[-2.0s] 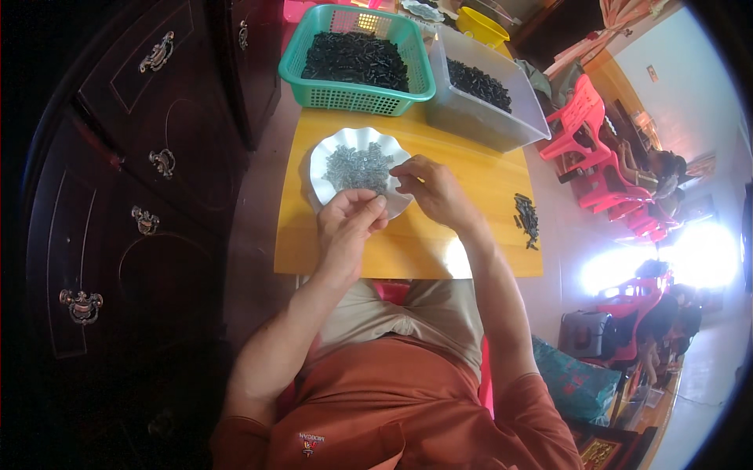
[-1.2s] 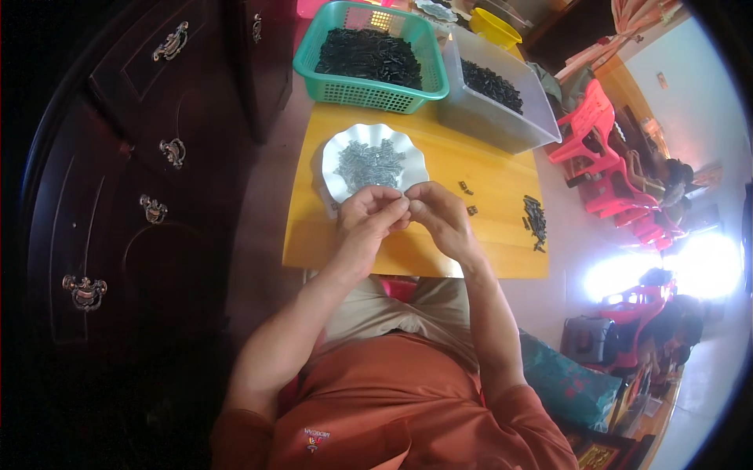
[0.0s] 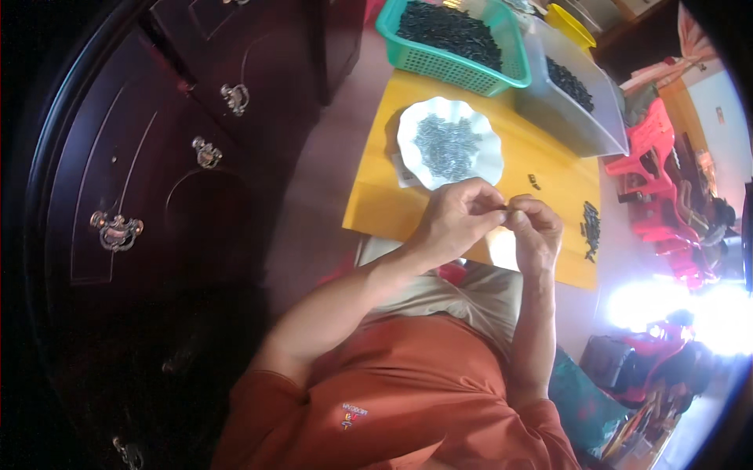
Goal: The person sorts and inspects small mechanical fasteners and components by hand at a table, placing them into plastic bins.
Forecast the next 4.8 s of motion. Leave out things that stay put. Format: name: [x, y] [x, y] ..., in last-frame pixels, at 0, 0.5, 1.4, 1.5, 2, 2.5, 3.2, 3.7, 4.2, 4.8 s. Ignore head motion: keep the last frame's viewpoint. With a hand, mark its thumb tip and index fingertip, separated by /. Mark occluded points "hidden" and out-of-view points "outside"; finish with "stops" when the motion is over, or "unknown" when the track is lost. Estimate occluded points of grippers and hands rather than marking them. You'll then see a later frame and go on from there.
small black plastic clip piece: [505, 208] [507, 232] [504, 252] [503, 253] [502, 248] [504, 247] [501, 236] stops
small black plastic part: [537, 186] [537, 186] [537, 186] [537, 186] [537, 186] [541, 184] [516, 235] [515, 237] [511, 241] [507, 242]
left hand: [503, 215]/[500, 206] [504, 238]/[502, 221] [502, 258]/[499, 243] [501, 259]/[499, 245] [500, 253]/[496, 240] [502, 252]/[497, 238] [501, 242]/[494, 229] [503, 243]/[498, 228] [502, 244]/[498, 230] [499, 248]/[495, 233]
right hand: [514, 213]/[513, 207] [511, 234]/[511, 231] [508, 267]/[511, 250] [523, 243]/[527, 230] [541, 195]/[543, 184] [542, 189]/[541, 182] [522, 233]/[523, 225] [511, 248]/[514, 235] [506, 246]/[507, 243] [508, 247]/[507, 237]

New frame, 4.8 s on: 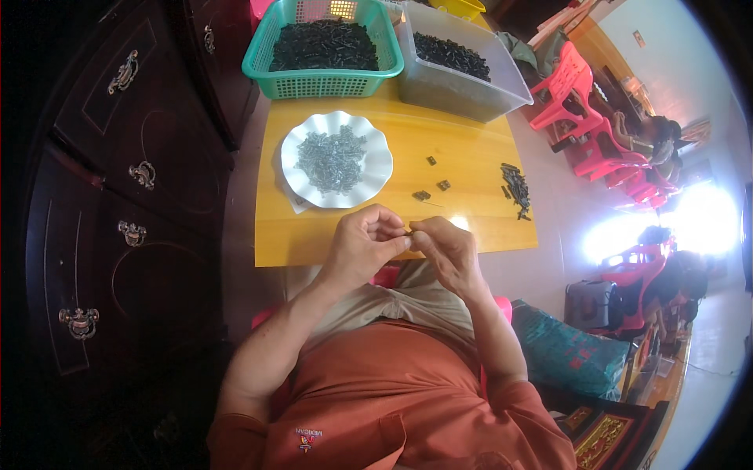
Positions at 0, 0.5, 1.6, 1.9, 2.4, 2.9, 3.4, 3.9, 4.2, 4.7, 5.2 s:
small black square clip piece: [420, 195] [420, 195] [420, 195] [420, 195] [420, 195] [420, 195] [420, 195] [421, 195] [403, 200] [379, 212] hidden
left hand: [408, 242]/[400, 228] [408, 238]/[397, 224] [408, 240]/[399, 228] [406, 231]/[396, 222] [393, 215]/[391, 216] stops
right hand: [417, 238]/[414, 228] [411, 250]/[415, 221] [408, 246]/[411, 225] [405, 245]/[407, 221] [395, 116]/[400, 103] [401, 96]/[406, 94] [424, 170]/[425, 160] [429, 201]/[425, 191] [434, 200]/[429, 192] [397, 217]/[397, 206] [383, 224]/[379, 210]

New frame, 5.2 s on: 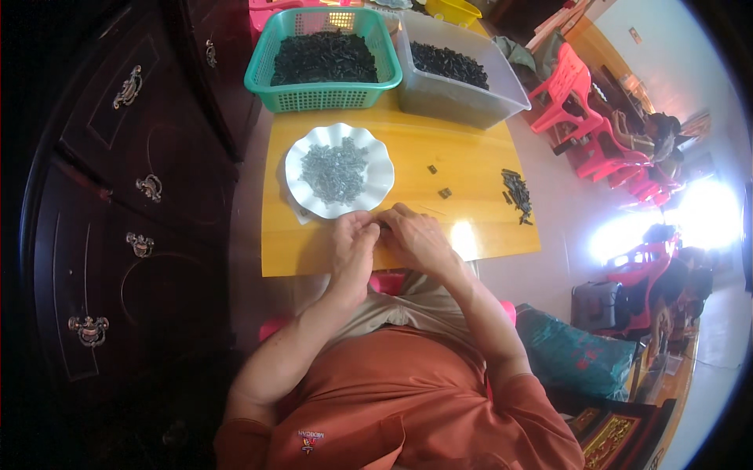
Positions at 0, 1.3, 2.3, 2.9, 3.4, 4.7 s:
small black square clip piece: hidden [392, 230] [406, 234] [417, 236] hidden hidden
left hand: [373, 225]/[368, 216] [385, 230]/[386, 221] [401, 235]/[398, 229] [414, 244]/[413, 237] [412, 241]/[410, 235] unknown
right hand: [386, 233]/[382, 219] [444, 202]/[444, 192] [407, 249]/[405, 232] [381, 208]/[374, 181] [382, 208]/[372, 192] [373, 208]/[363, 190]

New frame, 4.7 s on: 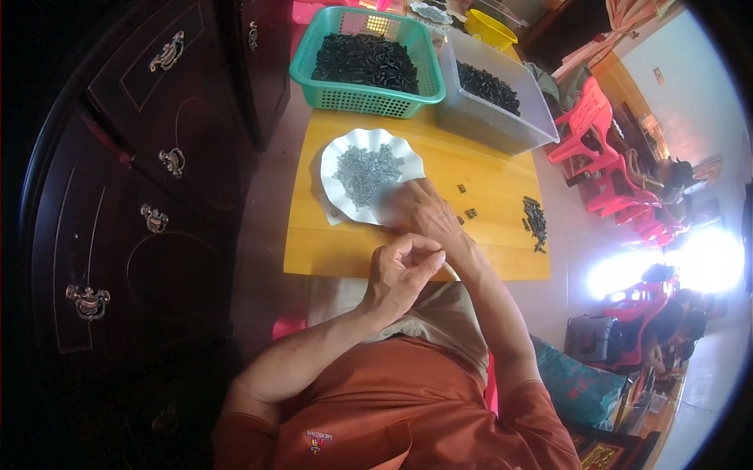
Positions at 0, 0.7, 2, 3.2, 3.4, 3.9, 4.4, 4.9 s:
right hand: [401, 219]/[393, 199] [403, 219]/[397, 202] [416, 225]/[412, 212] [419, 228]/[415, 217] [416, 227]/[416, 217] [414, 218]/[408, 195] [408, 221]/[398, 194] [411, 226]/[405, 207]

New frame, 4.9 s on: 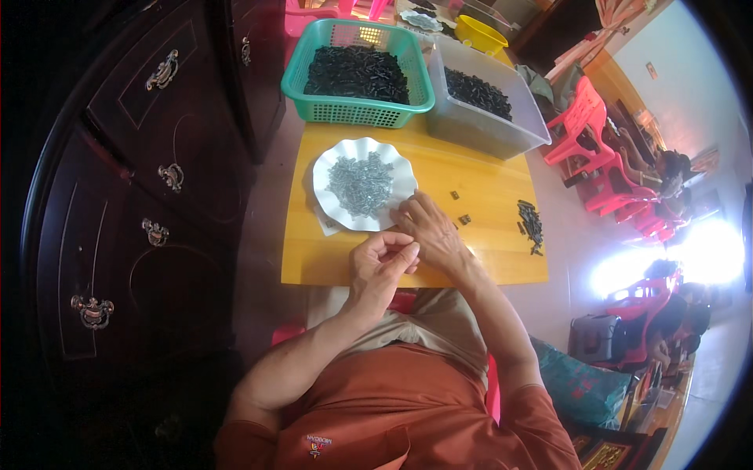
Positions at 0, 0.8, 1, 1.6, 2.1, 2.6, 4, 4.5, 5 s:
small black square clip piece: hidden [414, 243] [421, 246] [427, 257] hidden hidden hidden hidden hidden
left hand: [416, 247]/[412, 243] [413, 246]/[412, 241] [418, 251]/[418, 246] [428, 264]/[421, 254] [427, 266]/[423, 258] [423, 259]/[424, 256] [416, 253]/[411, 251] [412, 246]/[407, 243] [417, 251]/[415, 250]
right hand: [405, 234]/[399, 215] [426, 237]/[424, 229] [427, 242]/[424, 240] [435, 252]/[432, 258] [438, 253]/[433, 257] [435, 256]/[430, 258] [446, 217]/[447, 213] [419, 210]/[415, 207] [428, 250]/[423, 249]

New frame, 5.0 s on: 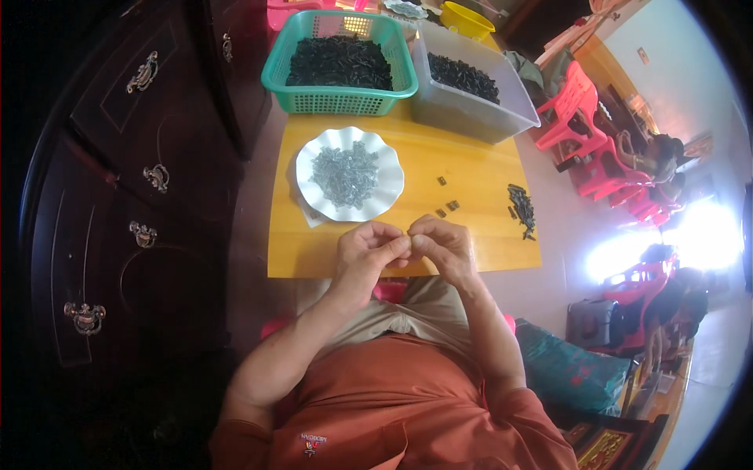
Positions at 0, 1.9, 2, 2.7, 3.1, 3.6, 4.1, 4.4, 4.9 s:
left hand: [404, 239]/[401, 238] [417, 258]/[413, 253] [418, 260]/[415, 252] [420, 261]/[422, 254] [420, 261]/[421, 256] [417, 258]/[417, 252] [419, 259]/[419, 253] [420, 260]/[417, 252] [423, 265]/[421, 255]
right hand: [416, 238]/[410, 237] [461, 200]/[464, 194] [454, 195]/[456, 188] [461, 188]/[461, 180] [462, 210]/[457, 201] [473, 212]/[473, 203] [460, 233]/[460, 230] [452, 250]/[454, 241] [437, 261]/[437, 254]

